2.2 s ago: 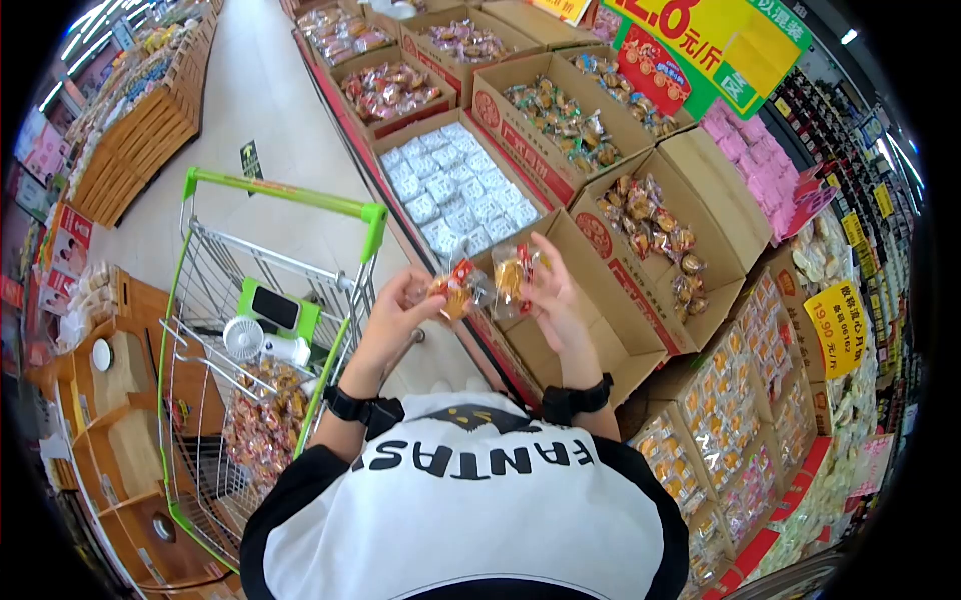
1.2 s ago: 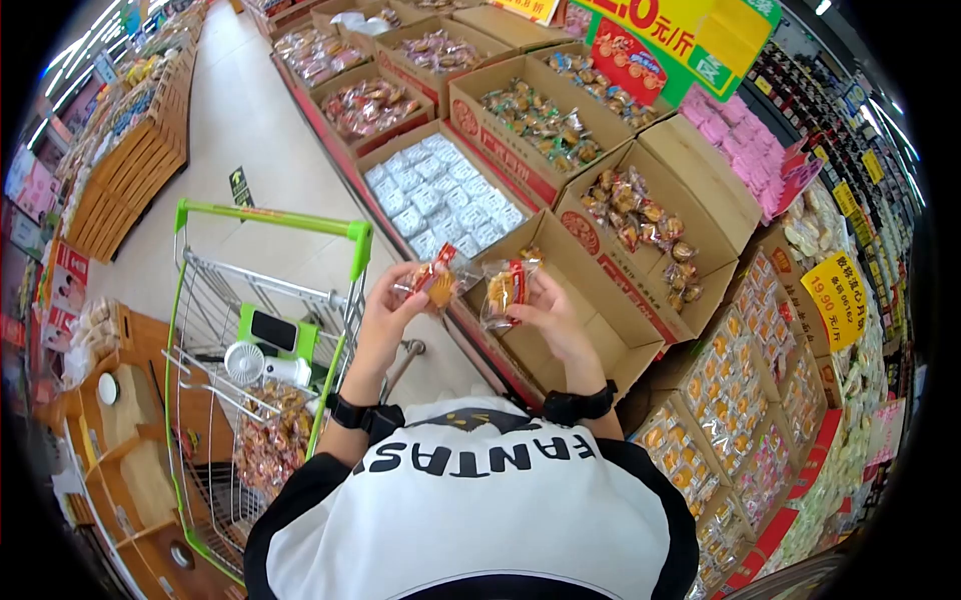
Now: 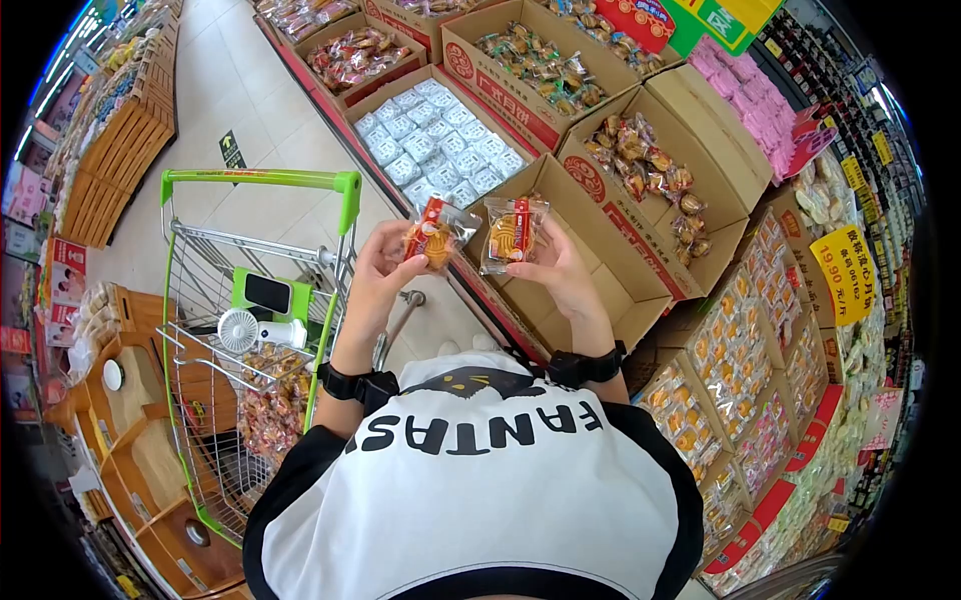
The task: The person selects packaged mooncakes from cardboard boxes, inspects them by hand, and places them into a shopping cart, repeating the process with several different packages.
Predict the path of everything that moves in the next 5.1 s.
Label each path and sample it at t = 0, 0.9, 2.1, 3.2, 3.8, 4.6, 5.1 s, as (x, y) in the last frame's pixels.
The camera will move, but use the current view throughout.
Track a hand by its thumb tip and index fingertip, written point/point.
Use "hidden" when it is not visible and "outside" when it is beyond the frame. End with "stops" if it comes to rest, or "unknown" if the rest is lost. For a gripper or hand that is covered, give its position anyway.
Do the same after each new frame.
mooncake in clear and red wrapper: (434, 240) (443, 251) (452, 260) (282, 373) (278, 464) (255, 481) hidden
mooncake in clear and red wrapper: (512, 235) (497, 236) (473, 249) (289, 366) (281, 456) (257, 474) hidden
left hand: (422, 253)/(414, 220) (428, 259)/(413, 239) (442, 276)/(426, 258) (274, 385)/(272, 369) (265, 472)/(272, 467) (244, 502)/(245, 488) (256, 482)/(253, 472)
right hand: (510, 268)/(520, 202) (500, 262)/(509, 207) (460, 274)/(482, 232) (302, 371)/(302, 345) (292, 455)/(284, 440) (277, 489)/(251, 472) (290, 446)/(279, 441)

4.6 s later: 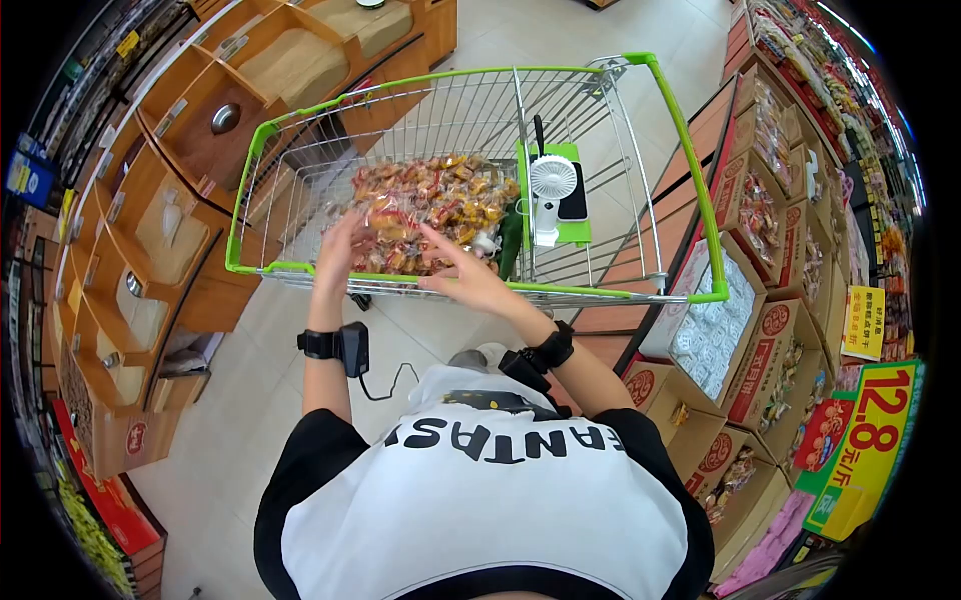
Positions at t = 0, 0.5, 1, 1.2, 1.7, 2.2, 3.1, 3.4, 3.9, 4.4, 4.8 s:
left hand: (355, 213)/(367, 208) (389, 227)/(398, 220) (534, 225)/(522, 223) (590, 268)/(581, 262) (675, 350)/(674, 343) (688, 403)/(690, 397) (711, 421)/(714, 409) (712, 419)/(727, 415) (720, 422)/(724, 421) (718, 416)/(718, 419) (710, 402)/(711, 406)
right hand: (423, 277)/(421, 230) (483, 284)/(473, 263) (541, 334)/(558, 331) (569, 343)/(585, 341) (643, 390)/(653, 395) (674, 457)/(675, 468) (700, 590)/(691, 599) (721, 585)/(723, 587) (735, 545)/(736, 535) (719, 507)/(715, 516) (724, 502)/(721, 510)

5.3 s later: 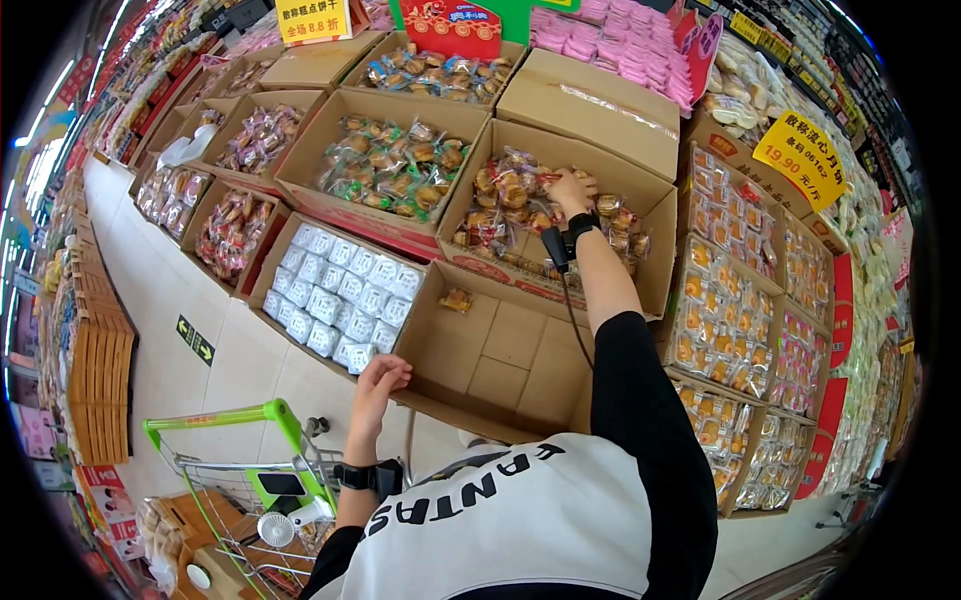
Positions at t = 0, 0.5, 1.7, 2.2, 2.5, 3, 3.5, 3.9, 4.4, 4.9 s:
mooncake in clear and red wrapper: (553, 183) (535, 178) (350, 436) (342, 476) (355, 476) (360, 477) (346, 460) (349, 472) (343, 499) (303, 519)
mooncake in clear and red wrapper: hidden hidden (372, 404) (395, 415) (400, 420) (396, 439) (343, 475) (346, 489) (351, 494) (315, 498)
right hand: (549, 184)/(562, 172) (532, 192)/(535, 160) (378, 430)/(357, 411) (407, 398)/(387, 393) (420, 401)/(391, 389) (424, 430)/(390, 409) (384, 494)/(348, 486) (373, 493)/(331, 474) (363, 503)/(317, 478) (324, 505)/(304, 480)

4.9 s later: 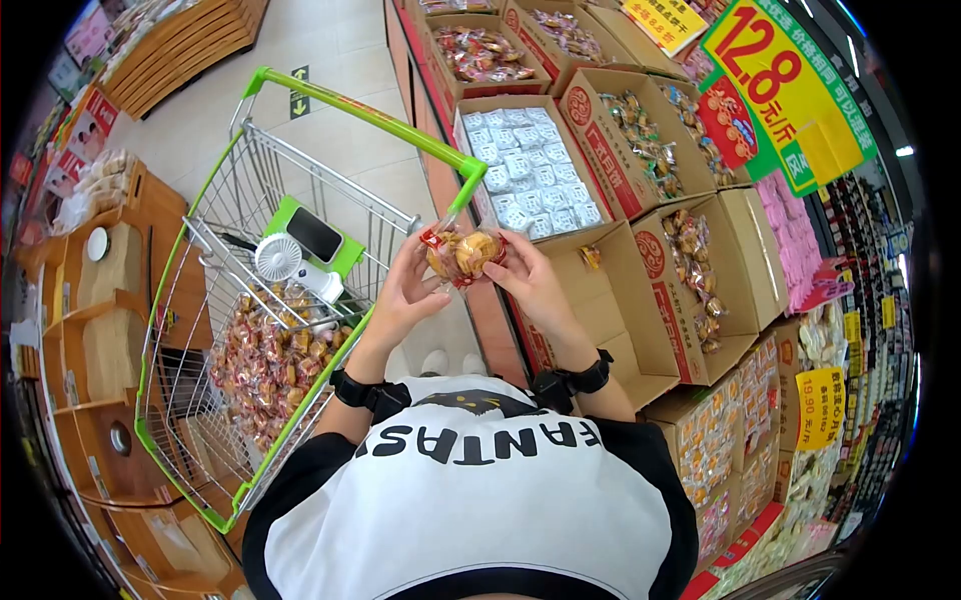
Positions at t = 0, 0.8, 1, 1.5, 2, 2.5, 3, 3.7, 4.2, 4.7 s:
mooncake in clear and red wrapper: (446, 255) (333, 292) (297, 320) (266, 392) (269, 416) (226, 420) hidden hidden hidden hidden
mooncake in clear and red wrapper: (478, 250) (355, 295) (311, 319) (271, 389) (273, 413) (231, 416) hidden hidden hidden hidden
left hand: (451, 294)/(435, 222) (352, 319)/(310, 267) (304, 339)/(268, 300) (260, 401)/(241, 382) (260, 424)/(260, 415) (229, 427)/(224, 422) (276, 382)/(278, 370) (368, 311)/(380, 303) (489, 286)/(500, 286) (576, 294)/(585, 297)
right hand: (486, 263)/(486, 229) (360, 302)/(356, 305) (325, 337)/(327, 325) (282, 395)/(262, 359) (274, 408)/(270, 393) (256, 401)/(240, 388) (299, 401)/(294, 400) (399, 344)/(385, 336) (526, 316)/(515, 301) (631, 346)/(625, 329)

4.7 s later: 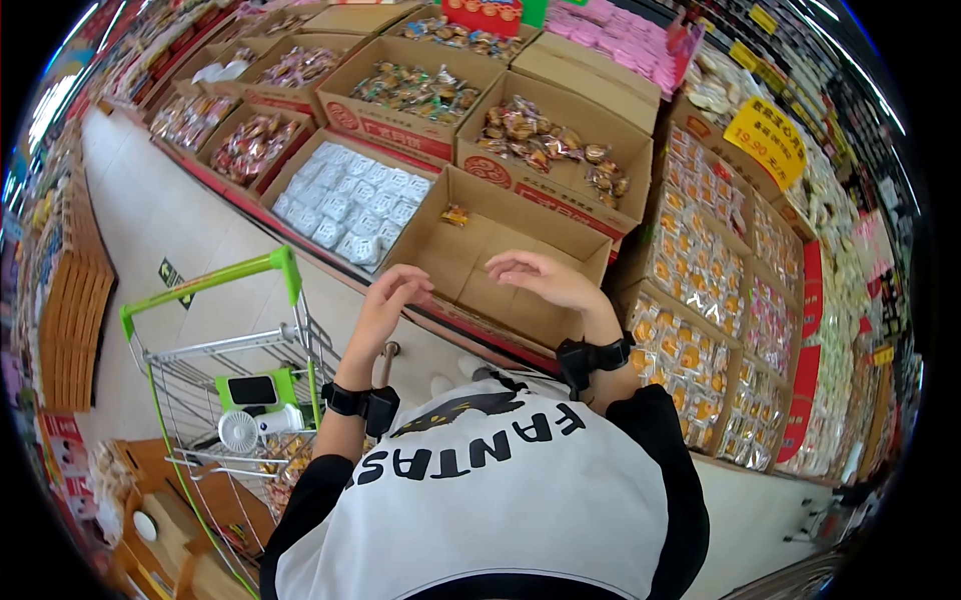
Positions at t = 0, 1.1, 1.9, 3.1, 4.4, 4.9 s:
mooncake in clear and red wrapper: hidden hidden hidden (598, 179) (449, 243) (373, 308)
mooncake in clear and red wrapper: hidden hidden hidden hidden (472, 242) (387, 293)
left hand: (415, 281)/(428, 275) (450, 243)/(460, 241) (463, 216)/(471, 218) (453, 219)/(462, 218) (410, 243)/(436, 240) (370, 320)/(359, 289)
right hand: (504, 275)/(489, 265) (610, 150)/(614, 155) (605, 173)/(609, 170) (610, 176)/(610, 170) (473, 239)/(455, 221) (394, 293)/(371, 268)

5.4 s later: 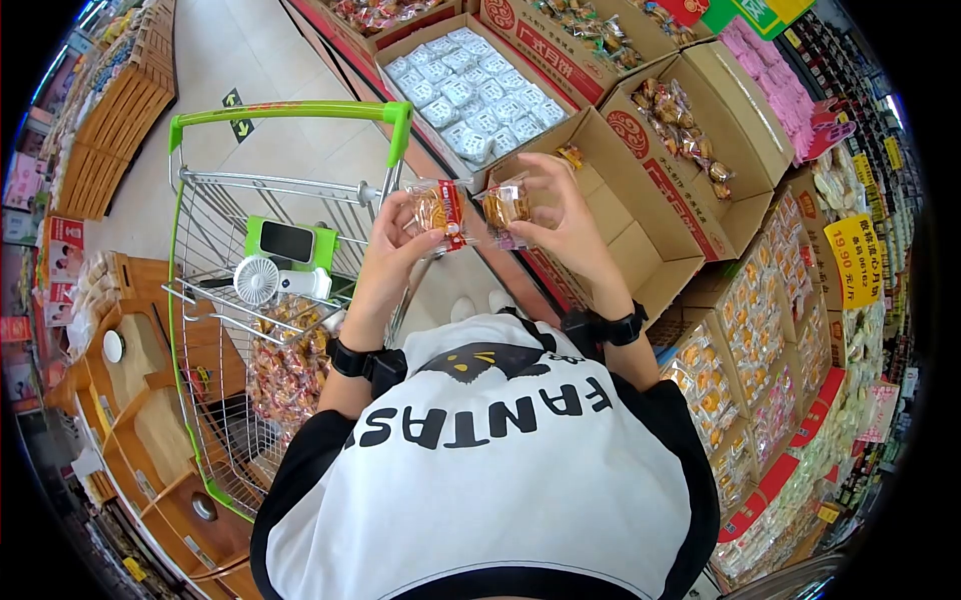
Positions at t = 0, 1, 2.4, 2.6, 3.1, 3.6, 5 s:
mooncake in clear and red wrapper: (437, 214) (441, 204) (496, 243) (495, 242) (485, 250) (449, 259) (304, 427)
mooncake in clear and red wrapper: (506, 208) (530, 204) (527, 235) (508, 235) (495, 241) (458, 251) (309, 411)
left hand: (439, 230)/(424, 193) (440, 220)/(425, 182) (482, 242)/(477, 196) (481, 234)/(480, 207) (468, 235)/(464, 215) (435, 247)/(427, 221) (292, 427)/(294, 413)
right hand: (516, 223)/(520, 158) (543, 212)/(543, 210) (541, 202)/(513, 196) (532, 204)/(497, 203) (507, 208)/(471, 219) (462, 217)/(441, 230) (295, 400)/(294, 400)

